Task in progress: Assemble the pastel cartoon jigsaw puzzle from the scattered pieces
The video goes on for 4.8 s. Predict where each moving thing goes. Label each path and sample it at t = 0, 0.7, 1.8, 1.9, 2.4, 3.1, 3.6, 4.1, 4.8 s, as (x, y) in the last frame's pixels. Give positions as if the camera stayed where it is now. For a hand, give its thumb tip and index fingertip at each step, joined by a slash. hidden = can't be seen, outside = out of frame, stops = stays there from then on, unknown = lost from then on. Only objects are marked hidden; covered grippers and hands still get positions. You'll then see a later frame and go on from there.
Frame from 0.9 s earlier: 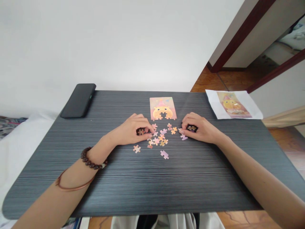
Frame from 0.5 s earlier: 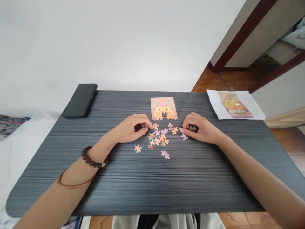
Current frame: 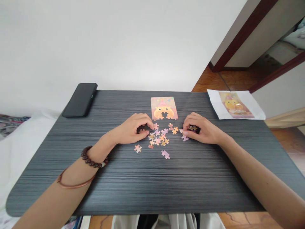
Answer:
left hand: (149, 130)/(153, 130) (152, 129)/(157, 125) (155, 127)/(153, 128) (153, 127)/(154, 127) (155, 128)/(155, 127) (156, 129)/(152, 128) (155, 130)/(160, 129) (153, 132)/(154, 132) (156, 131)/(152, 130)
right hand: (182, 133)/(186, 133) (183, 134)/(185, 133) (183, 134)/(185, 133) (183, 133)/(185, 133) (183, 133)/(186, 133) (182, 132)/(185, 133) (183, 129)/(185, 131) (184, 126)/(176, 123) (183, 139)/(181, 136)

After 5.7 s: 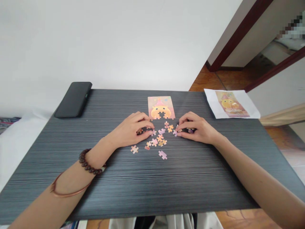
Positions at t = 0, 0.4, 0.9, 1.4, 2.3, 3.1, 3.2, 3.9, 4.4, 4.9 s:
purple edge puzzle piece: (190, 131) (190, 131) (190, 131) (191, 132) (180, 135) (180, 135) (178, 138) (178, 140) stops
tan patterned puzzle piece: hidden hidden hidden hidden (188, 127) (182, 130) (182, 133) (182, 135) (182, 135) hidden
left hand: (152, 132)/(153, 130) (151, 131)/(153, 130) (152, 131)/(154, 130) (152, 134)/(157, 133) (154, 140)/(161, 130) (149, 126)/(153, 125) (148, 125)/(151, 126) (153, 129)/(152, 130) (151, 128)/(154, 129) (150, 130)/(155, 129)
right hand: (178, 135)/(176, 133) (178, 136)/(177, 131) (175, 134)/(177, 130) (189, 127)/(184, 125) (188, 124)/(180, 123) (183, 125)/(174, 125) (181, 127)/(174, 127) (180, 129)/(177, 129) (180, 130)/(172, 126) (177, 136)/(167, 130)

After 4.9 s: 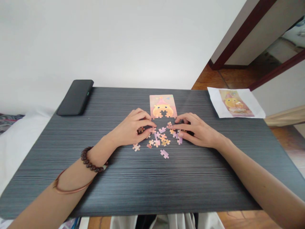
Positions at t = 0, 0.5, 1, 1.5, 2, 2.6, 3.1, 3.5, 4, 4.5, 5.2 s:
small lilac puzzle piece: (176, 132) (176, 132) (176, 132) (176, 132) (176, 132) (176, 132) (176, 136) (173, 139) stops
left hand: (152, 129)/(156, 128) (153, 131)/(156, 128) (154, 126)/(152, 125) (155, 126)/(154, 124) (151, 123)/(154, 125) (149, 136)/(159, 134) (151, 138)/(158, 132) (151, 136)/(158, 131) (151, 136)/(158, 131) (151, 135)/(157, 131) (149, 131)/(157, 130)
right hand: (179, 135)/(169, 128) (178, 136)/(170, 129) (178, 136)/(170, 129) (178, 136)/(169, 128) (181, 131)/(170, 127) (186, 136)/(177, 135) (187, 130)/(176, 128) (181, 132)/(177, 132) (180, 131)/(178, 131) (180, 134)/(177, 131) (180, 131)/(173, 130)

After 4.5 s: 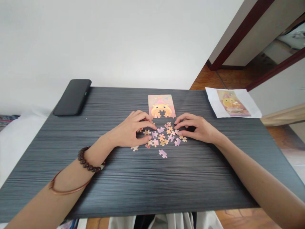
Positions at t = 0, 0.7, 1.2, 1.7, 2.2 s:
left hand: (150, 135)/(156, 131) (147, 131)/(155, 130) (148, 132)/(155, 131) (148, 132)/(155, 131) (149, 126)/(154, 127)

